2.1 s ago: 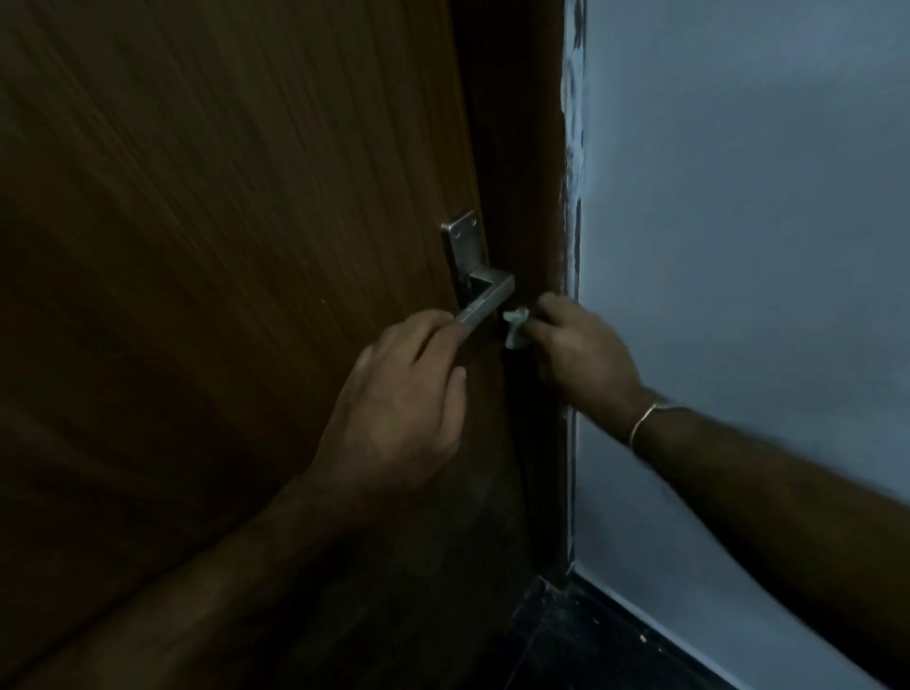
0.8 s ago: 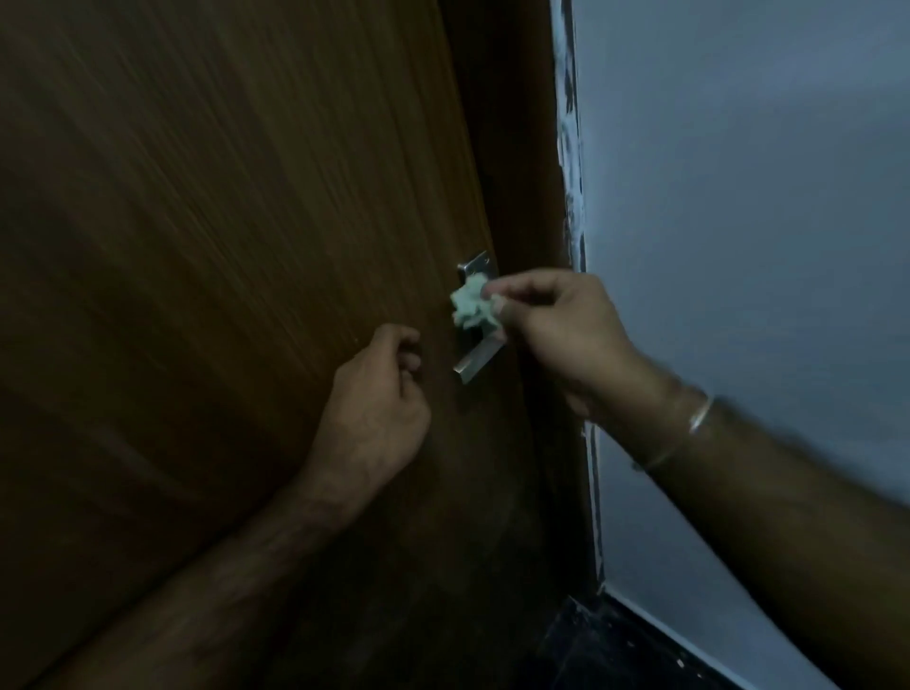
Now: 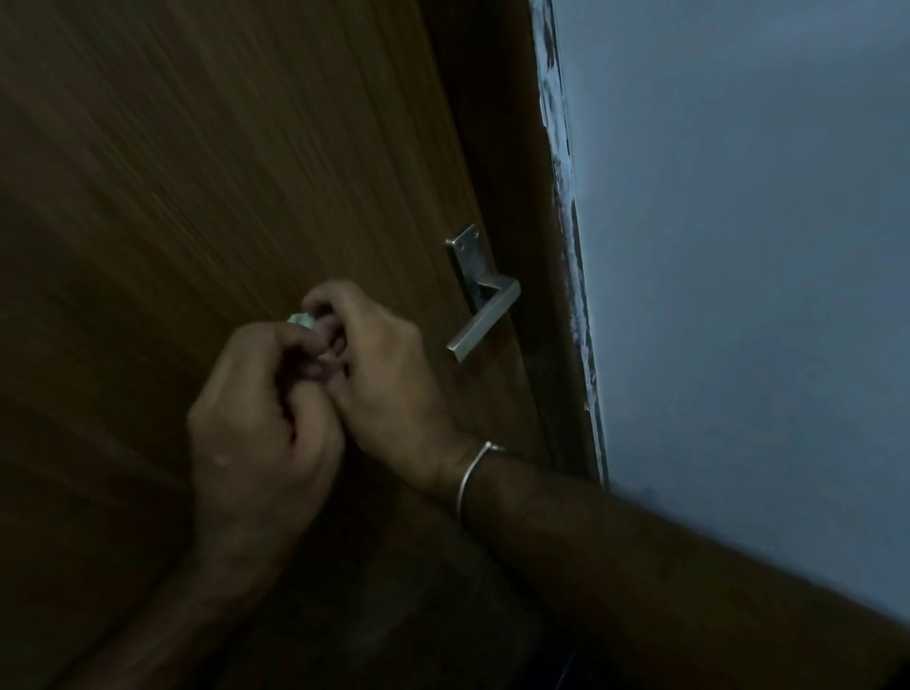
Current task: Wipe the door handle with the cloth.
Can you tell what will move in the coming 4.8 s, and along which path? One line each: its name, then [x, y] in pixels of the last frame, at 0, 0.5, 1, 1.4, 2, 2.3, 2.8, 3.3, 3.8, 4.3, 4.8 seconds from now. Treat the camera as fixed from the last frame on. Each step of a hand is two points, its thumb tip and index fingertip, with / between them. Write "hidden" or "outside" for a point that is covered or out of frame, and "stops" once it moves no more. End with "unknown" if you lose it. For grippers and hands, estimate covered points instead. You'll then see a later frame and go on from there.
small light green cloth: [303, 324] [424, 359] [518, 358] [415, 486] [279, 104] [273, 39] [304, 443] [506, 334] [458, 371] [379, 275] [253, 134]
left hand: [300, 372]/[322, 341] [353, 410]/[361, 348] [351, 419]/[370, 347] [350, 413]/[369, 345] [46, 168]/[95, 119] [155, 216]/[188, 177] [137, 371]/[175, 315] [256, 330]/[280, 282] [436, 323]/[446, 302] [325, 304]/[343, 299] [193, 150]/[187, 144]
right hand: [306, 350]/[306, 308] [418, 375]/[423, 351] [520, 375]/[525, 355] [413, 497]/[409, 489] [303, 130]/[293, 100] [292, 73]/[275, 35] [319, 434]/[308, 434] [519, 344]/[521, 325] [459, 359]/[448, 349] [399, 276]/[384, 251] [337, 134]/[323, 95]

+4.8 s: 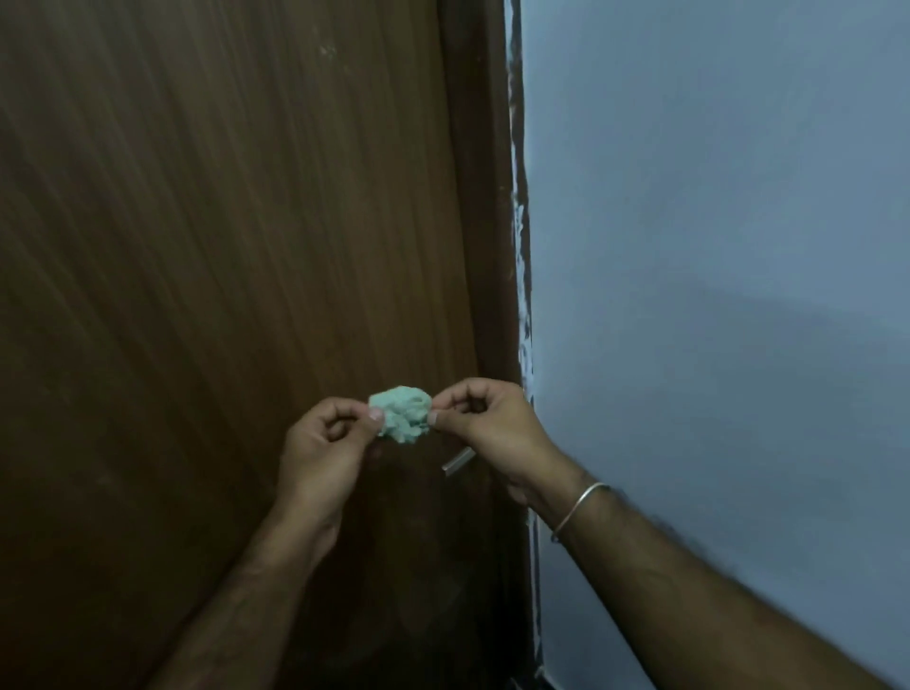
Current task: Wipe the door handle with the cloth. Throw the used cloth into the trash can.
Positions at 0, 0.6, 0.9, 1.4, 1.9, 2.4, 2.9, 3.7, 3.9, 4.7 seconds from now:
small light green cloth: [402, 413] [482, 457] [545, 464] outside hidden hidden hidden hidden hidden hidden
left hand: [381, 411]/[382, 412] [454, 382]/[467, 365] [539, 461]/[523, 392] outside unknown
right hand: [428, 418]/[427, 407] [490, 427]/[490, 388] [562, 431]/[551, 424] outside unknown

